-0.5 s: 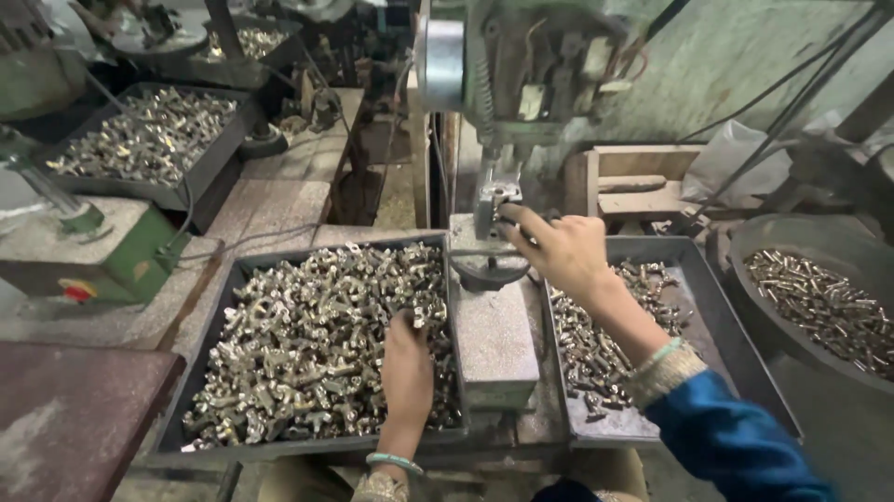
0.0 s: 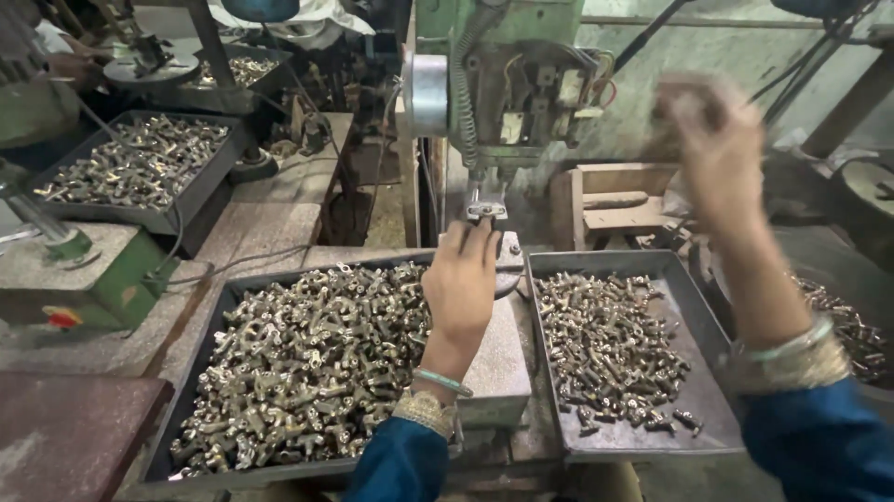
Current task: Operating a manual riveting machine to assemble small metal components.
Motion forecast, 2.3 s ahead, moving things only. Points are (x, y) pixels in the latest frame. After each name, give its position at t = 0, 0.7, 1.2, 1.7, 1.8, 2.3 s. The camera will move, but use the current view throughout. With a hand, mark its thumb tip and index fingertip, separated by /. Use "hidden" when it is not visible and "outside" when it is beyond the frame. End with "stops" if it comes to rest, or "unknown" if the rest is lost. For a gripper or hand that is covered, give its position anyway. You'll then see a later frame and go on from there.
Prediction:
black press lever with ball knob: (648, 35) (587, 170) (646, 29) (646, 29) (646, 29) (609, 171)
small metal component: hidden hidden (399, 337) (457, 269) (469, 242) (484, 224)
left hand: (495, 238)/(485, 224) (429, 374)/(425, 350) (416, 344)/(411, 336) (460, 279)/(449, 252) (475, 251)/(462, 230) (400, 300)/(390, 289)
right hand: (659, 107)/(653, 97) (579, 189)/(602, 178) (488, 236)/(499, 220) (619, 170)/(624, 162) (669, 117)/(666, 115) (609, 184)/(630, 194)

